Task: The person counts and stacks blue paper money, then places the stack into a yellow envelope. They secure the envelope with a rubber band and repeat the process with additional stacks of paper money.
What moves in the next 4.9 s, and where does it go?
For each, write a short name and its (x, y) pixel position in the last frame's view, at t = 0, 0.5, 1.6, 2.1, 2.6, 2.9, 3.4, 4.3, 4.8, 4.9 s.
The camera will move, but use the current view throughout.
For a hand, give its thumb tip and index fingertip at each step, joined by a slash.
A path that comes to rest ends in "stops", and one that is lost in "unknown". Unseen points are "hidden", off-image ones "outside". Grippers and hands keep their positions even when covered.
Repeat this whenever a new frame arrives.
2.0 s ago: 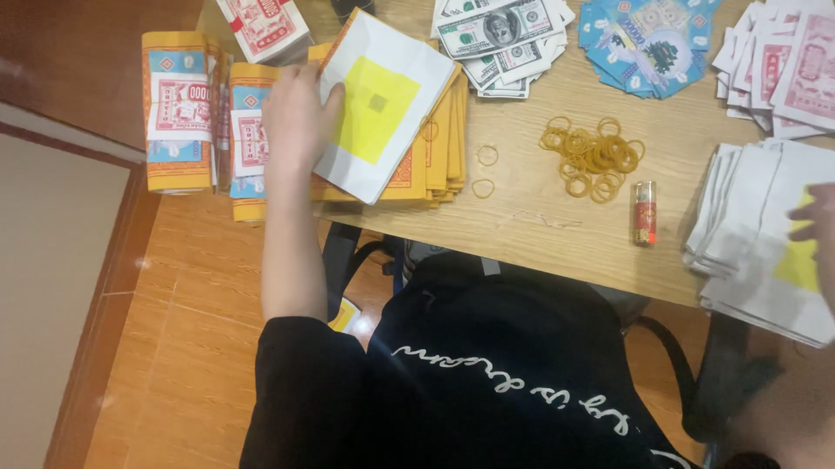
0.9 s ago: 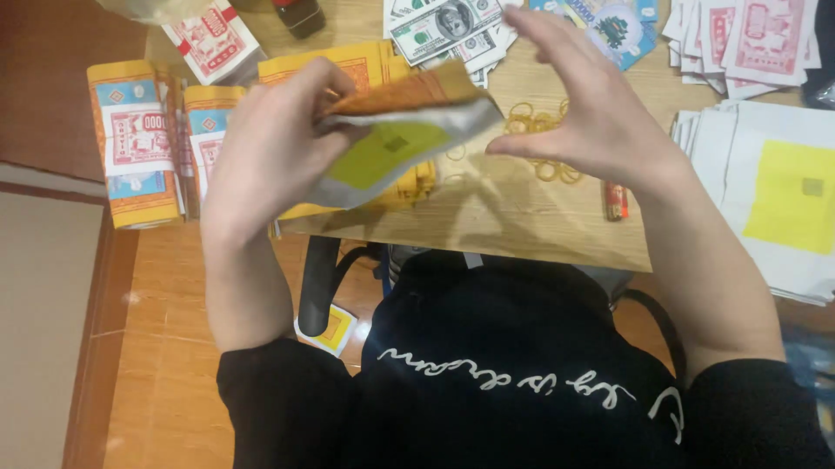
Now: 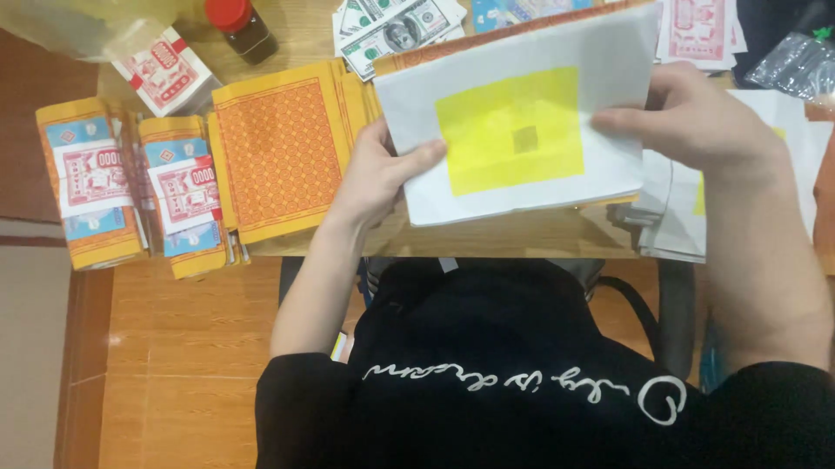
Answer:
orange patterned paper wrapper: (502, 35) (620, 205) (474, 193) (458, 159) (449, 167) (461, 178) (441, 159) (446, 184) (446, 178) (443, 178)
white paper with yellow square: (515, 128) (676, 218) (519, 168) hidden hidden hidden (467, 122) (462, 174) (463, 168) (458, 168)
imitation hundred-dollar bill: (398, 34) (398, 34) (382, 33) (456, 168) (453, 168) (463, 178) (441, 159) (423, 183) (426, 175) (422, 174)
blue paper banknote: (527, 14) (527, 14) (527, 14) (527, 14) (527, 14) (521, 9) (513, 9) (464, 137) (463, 126) (458, 126)
red and white paper note: (697, 26) (697, 26) (697, 26) (697, 26) (697, 26) (697, 26) (697, 26) (677, 26) (666, 25) (664, 28)
left hand: (444, 150)/(441, 121) (450, 241)/(502, 176) (463, 184)/(474, 171) (453, 160)/(460, 135) (444, 165)/(448, 150) (453, 170)/(461, 153) (433, 156)/(437, 141) (430, 184)/(432, 142) (425, 173)/(437, 147) (425, 176)/(435, 149)
right hand: (599, 118)/(584, 101) (676, 140)/(642, 145) (418, 23)/(406, 20) (469, 163)/(448, 159) (536, 35)/(523, 25) (514, 35)/(524, 0) outside (650, 1)/(649, 6) (696, 6)/outside unknown

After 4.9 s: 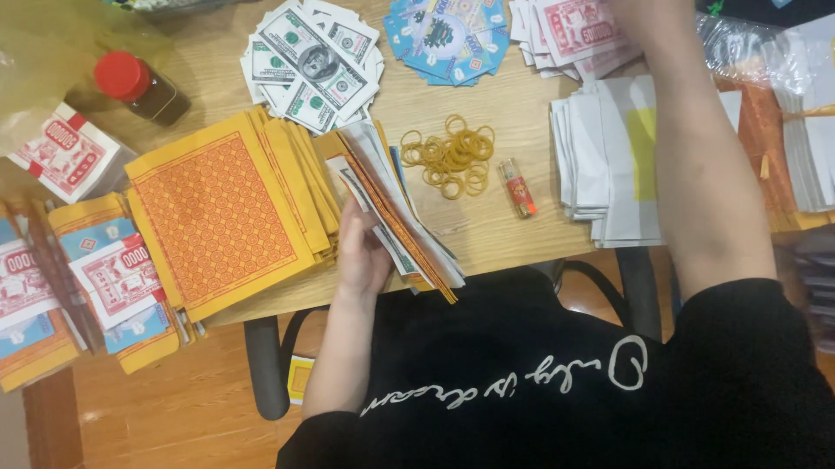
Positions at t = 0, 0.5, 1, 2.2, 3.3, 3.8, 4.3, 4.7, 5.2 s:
orange patterned paper wrapper: (394, 215) (407, 180) (453, 193) (401, 196) (397, 209) (423, 208) (435, 235) (410, 201) (379, 166)
white paper with yellow square: (407, 202) (429, 132) hidden (385, 152) (376, 137) (392, 130) (426, 149) (386, 136) (371, 138)
imitation hundred-dollar bill: (372, 215) (410, 181) (461, 188) (415, 215) (402, 218) (427, 217) (438, 239) (420, 214) (396, 202)
red and white paper note: (579, 30) (564, 63) (499, 206) (446, 235) (419, 236) (444, 232) (449, 264) (439, 233) (428, 194)
yellow rubber band: hidden hidden hidden hidden hidden (463, 179) (491, 241) (480, 201) (446, 169)
left hand: (375, 217)/(380, 188) (404, 182)/(394, 151) (443, 185)/(437, 155) (410, 222)/(375, 179) (385, 214)/(397, 187) (406, 203)/(416, 175) (420, 227)/(425, 191) (412, 214)/(392, 175) (432, 205)/(425, 200)

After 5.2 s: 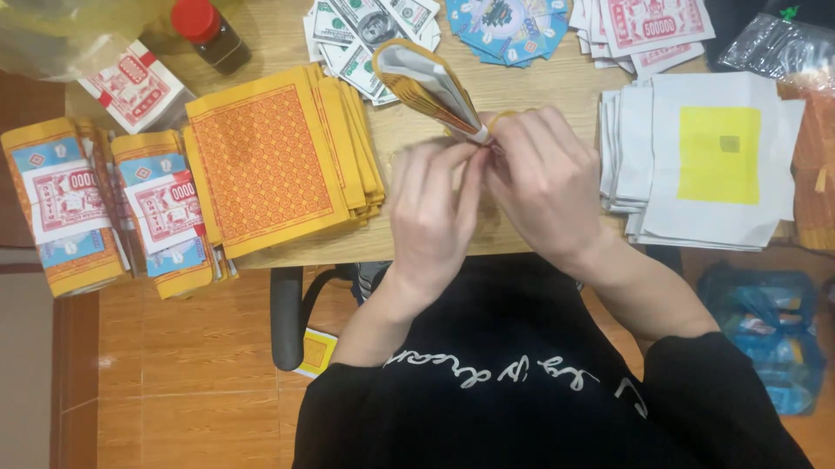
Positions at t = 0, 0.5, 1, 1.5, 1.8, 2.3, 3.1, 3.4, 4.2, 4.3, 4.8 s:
orange patterned paper wrapper: (437, 102) (551, 180) (381, 127) (143, 184) (152, 202) stops
white paper with yellow square: (431, 81) (629, 158) hidden hidden hidden hidden hidden hidden hidden hidden hidden
imitation hundred-dollar bill: (442, 153) (419, 133) (392, 111) hidden hidden hidden hidden hidden hidden hidden hidden
blue paper banknote: hidden hidden hidden (140, 178) (147, 197) stops
red and white paper note: (480, 135) (433, 135) (388, 134) (140, 195) (146, 198) stops
orange patterned paper wrapper: (265, 162) (265, 162) (265, 162) (265, 162) (265, 162) (271, 157) (281, 154) (276, 176) (409, 202) (406, 201) (525, 198)
white paper with yellow square: (719, 155) (719, 155) (719, 155) (719, 155) (719, 155) (719, 155) (719, 155) (719, 155) (711, 159) (709, 157) (674, 183)
left hand: (480, 154)/(474, 145) (382, 177)/(396, 183) (347, 172)/(306, 120) (211, 215)/(167, 200) (208, 193)/(196, 179) (258, 161)/(223, 150) (265, 185)/(251, 172) (268, 267)/(240, 199) (376, 238)/(366, 192) (374, 235)/(363, 188) (497, 163)/(535, 159)
right hand: (488, 138)/(490, 133) (543, 191)/(562, 136) (542, 162)/(527, 105) (555, 167)/(543, 157) (602, 144)/(583, 141) (418, 208)/(404, 192) (366, 215)/(357, 161) (624, 165)/(611, 134) (741, 141)/(791, 124) (751, 138)/(765, 141) (761, 149)/outside

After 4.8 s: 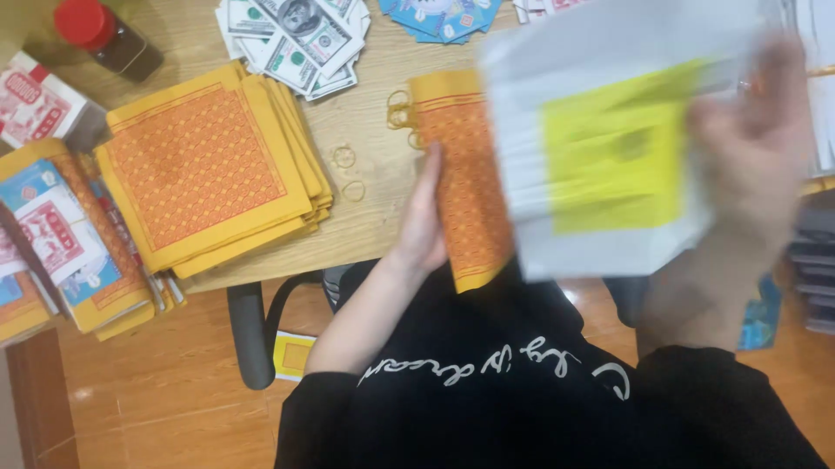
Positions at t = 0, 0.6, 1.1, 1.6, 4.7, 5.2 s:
orange patterned paper wrapper: (472, 180) (467, 62) (514, 129) (528, 60) (355, 148) (182, 156)
white paper with yellow square: (620, 146) (509, 170) (511, 206) (521, 152) hidden (265, 172)
blue paper banknote: (438, 13) (438, 13) (438, 13) (438, 13) (332, 142) (143, 150)
left hand: (437, 147)/(478, 138) (422, 154)/(469, 129) (484, 203)/(490, 149) (425, 215)/(433, 163) (329, 152)/(338, 122) (178, 172)/(163, 145)
right hand: (699, 103)/(779, 38) (549, 128)/(567, 72) (549, 175)/(567, 75) (588, 125)/(575, 71) (372, 163)/(345, 147) unknown

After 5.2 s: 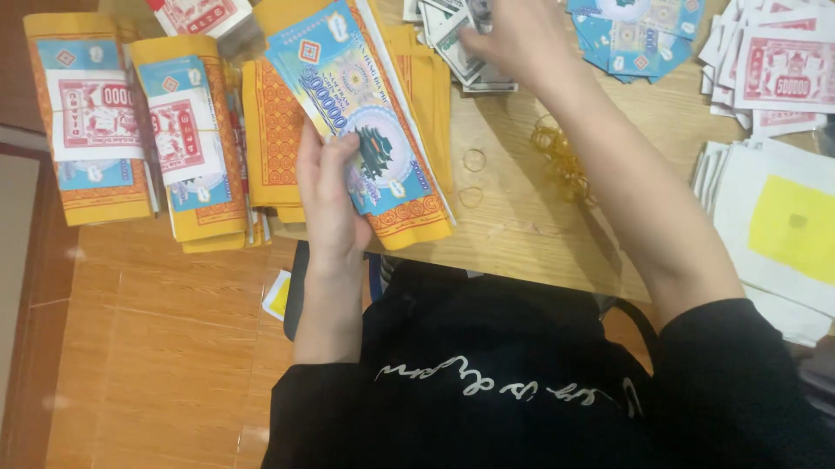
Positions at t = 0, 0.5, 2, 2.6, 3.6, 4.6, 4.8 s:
orange patterned paper wrapper: (355, 117) (388, 122) (525, 134) (630, 183) (552, 151) (591, 209) (589, 224)
white paper with yellow square: (424, 163) (434, 127) hidden hidden (565, 80) (635, 126) (628, 131)
blue paper banknote: (350, 111) (373, 122) (530, 132) (640, 186) (553, 176) (593, 219) (594, 226)
red and white paper note: (787, 68) (787, 68) (820, 117) (682, 228) (568, 196) (597, 235) (594, 243)
left hand: (353, 136)/(343, 101) (385, 145)/(379, 123) (529, 151)/(508, 97) (622, 180)/(621, 153) (544, 189)/(547, 160) (582, 216)/(595, 206) (584, 226)/(589, 215)

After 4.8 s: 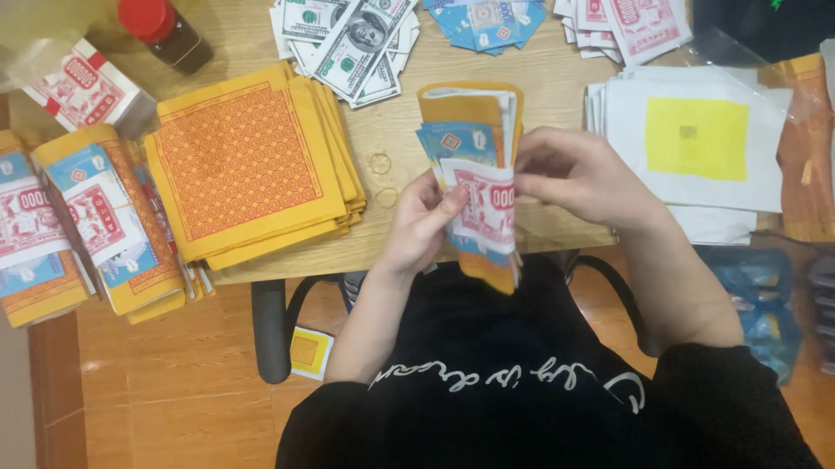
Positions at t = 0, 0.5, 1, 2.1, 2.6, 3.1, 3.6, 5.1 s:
orange patterned paper wrapper: (476, 189) (478, 182) (497, 129) (442, 155) (455, 211) (476, 131) (437, 141) (82, 218)
white paper with yellow square: (476, 96) (479, 112) (485, 96) (400, 218) (459, 215) hidden hidden hidden
blue paper banknote: (470, 189) (478, 196) (486, 153) hidden hidden (475, 131) (435, 138) (77, 214)
imitation hundred-dollar bill: hidden hidden hidden (487, 104) (461, 147) hidden hidden hidden
red and white paper note: (480, 205) (482, 207) (519, 175) (435, 154) (450, 167) (476, 155) (441, 150) (80, 216)
yellow rubber band: hidden (543, 215) hidden (433, 201) (453, 170) (471, 144) hidden hidden
left hand: (465, 192)/(472, 181) (465, 202)/(463, 170) (473, 205)/(455, 191) (393, 351)/(402, 256) (326, 359)/(366, 284) (441, 186)/(378, 102) (424, 174)/(383, 111) (238, 123)/(236, 112)
right hand: (513, 187)/(506, 166) (557, 213)/(523, 195) (509, 173)/(519, 156) (459, 168)/(451, 167) (539, 180)/(487, 171) (492, 130)/(492, 110) (490, 157)/(495, 120) (773, 110)/(760, 84)

